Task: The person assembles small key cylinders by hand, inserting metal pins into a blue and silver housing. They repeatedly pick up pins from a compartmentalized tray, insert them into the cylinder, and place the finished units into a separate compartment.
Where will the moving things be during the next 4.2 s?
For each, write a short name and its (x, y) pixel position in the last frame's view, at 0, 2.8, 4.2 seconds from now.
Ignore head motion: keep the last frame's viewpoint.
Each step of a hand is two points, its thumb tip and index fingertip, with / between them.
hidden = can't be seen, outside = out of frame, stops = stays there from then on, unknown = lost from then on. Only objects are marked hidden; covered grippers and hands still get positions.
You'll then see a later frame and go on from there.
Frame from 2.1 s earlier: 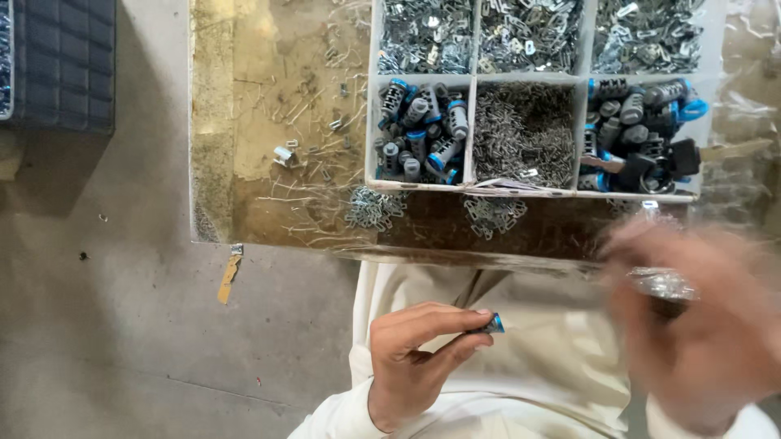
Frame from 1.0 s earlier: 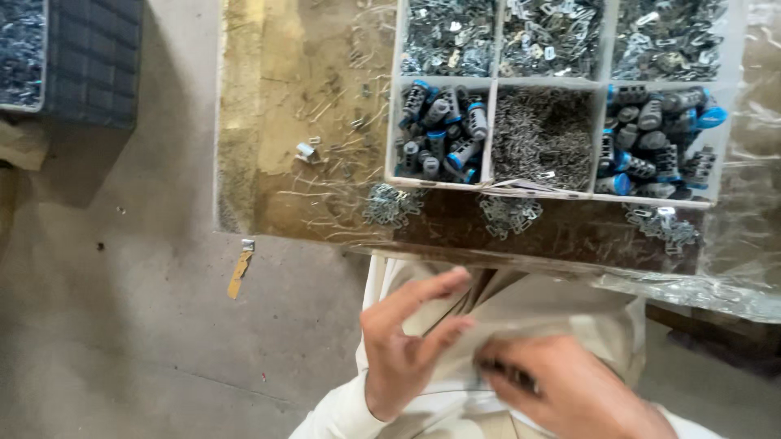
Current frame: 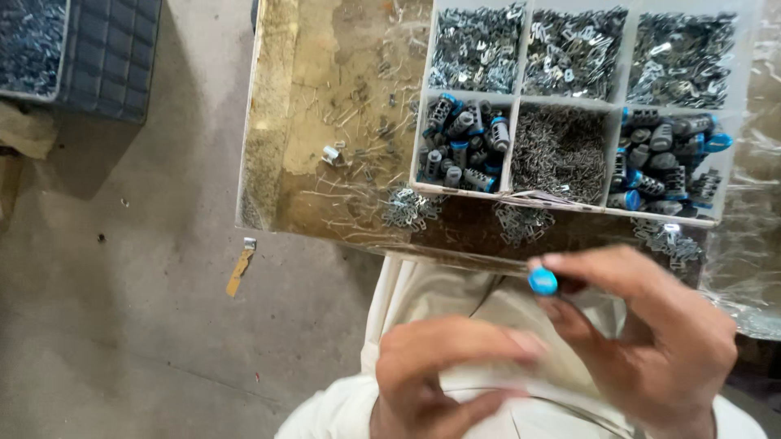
blue-capped silver lock cylinder: (545, 282) (481, 377) (590, 154)
left hand: (517, 369)/(513, 325) outside (574, 181)/(590, 114)
right hand: (544, 285)/(559, 252) (484, 390)/(486, 360) (590, 183)/(602, 136)

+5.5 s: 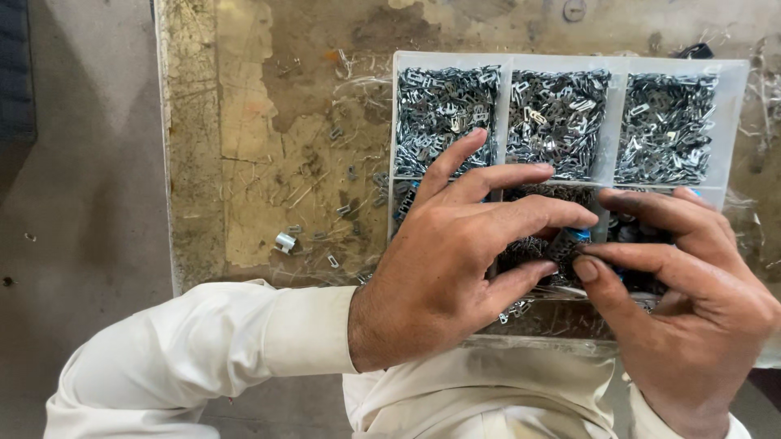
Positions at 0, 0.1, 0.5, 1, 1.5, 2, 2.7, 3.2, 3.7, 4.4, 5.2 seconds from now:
blue-capped silver lock cylinder: (570, 244) (568, 245) (565, 247) (563, 253) (558, 262) (567, 250) (570, 250) (569, 246) (566, 244) (567, 246) (565, 259)
left hand: (551, 274)/(586, 217) (549, 275)/(584, 218) (550, 282)/(581, 223) (547, 285)/(587, 233) (545, 285)/(594, 244) (553, 282)/(583, 218) (554, 286)/(585, 216) (556, 281)/(585, 211) (556, 279)/(581, 214) (555, 281)/(586, 215) (545, 293)/(588, 238)
right hand: (583, 260)/(598, 246) (579, 260)/(596, 247) (575, 263)/(593, 250) (571, 265)/(590, 251) (570, 270)/(590, 251) (583, 257)/(598, 251) (589, 252)/(602, 251) (581, 254)/(601, 250) (579, 249)/(589, 239) (573, 261)/(591, 244) (584, 263)/(598, 262)

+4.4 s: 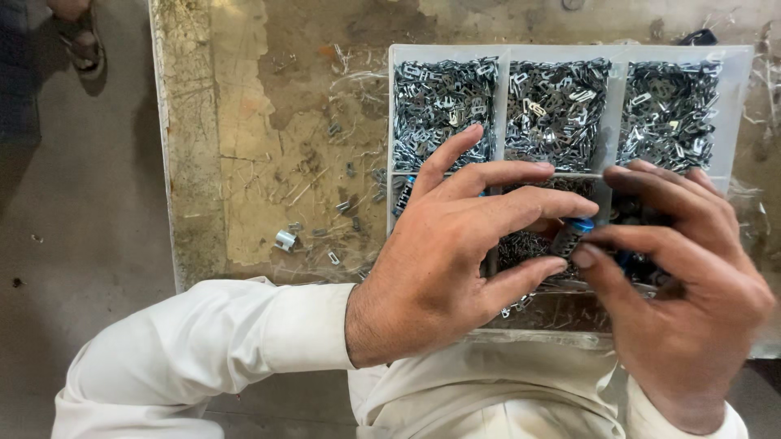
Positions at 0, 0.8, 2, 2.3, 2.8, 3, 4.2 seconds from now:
blue-capped silver lock cylinder: (571, 237) (568, 250) (567, 257) (570, 258) (562, 234) (563, 232) (568, 247)
left hand: (559, 273)/(590, 204) (548, 286)/(592, 229) (566, 303)/(581, 227) (566, 303)/(579, 226) (552, 269)/(580, 203) (552, 270)/(578, 201) (555, 288)/(578, 221)
right hand: (577, 251)/(595, 233) (588, 253)/(603, 252) (577, 241)/(598, 252) (580, 240)/(601, 253) (574, 245)/(587, 228) (562, 249)/(577, 229) (582, 261)/(603, 264)

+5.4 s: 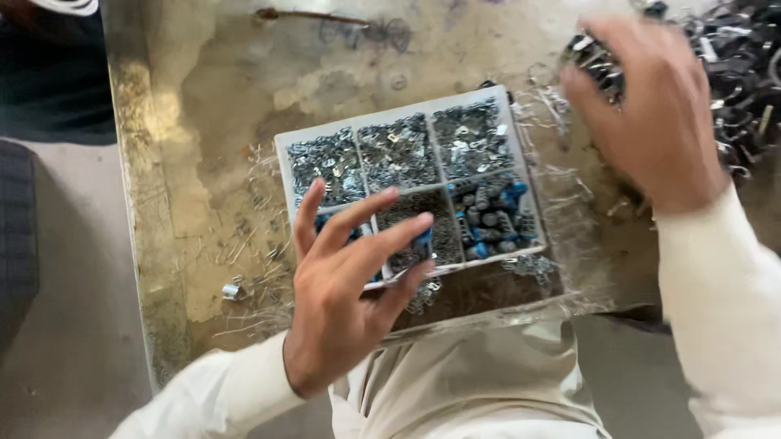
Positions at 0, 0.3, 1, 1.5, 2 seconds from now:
blue-capped silver lock cylinder: (423, 243) (458, 338) (474, 362) (470, 362) (466, 358)
black-headed keys on a ring: hidden hidden (613, 127) (672, 118) (681, 184)
bunch of black-headed keys: (594, 63) (569, 33) (597, 58) stops
left hand: (427, 271)/(423, 225) (472, 351)/(456, 307) (482, 387)/(466, 340) (478, 386)/(462, 337) (473, 381)/(462, 333)
right hand: (563, 86)/(578, 38) (559, 43)/(572, 4) (628, 134)/(637, 88) (687, 119)/(712, 88) (691, 165)/(702, 142)

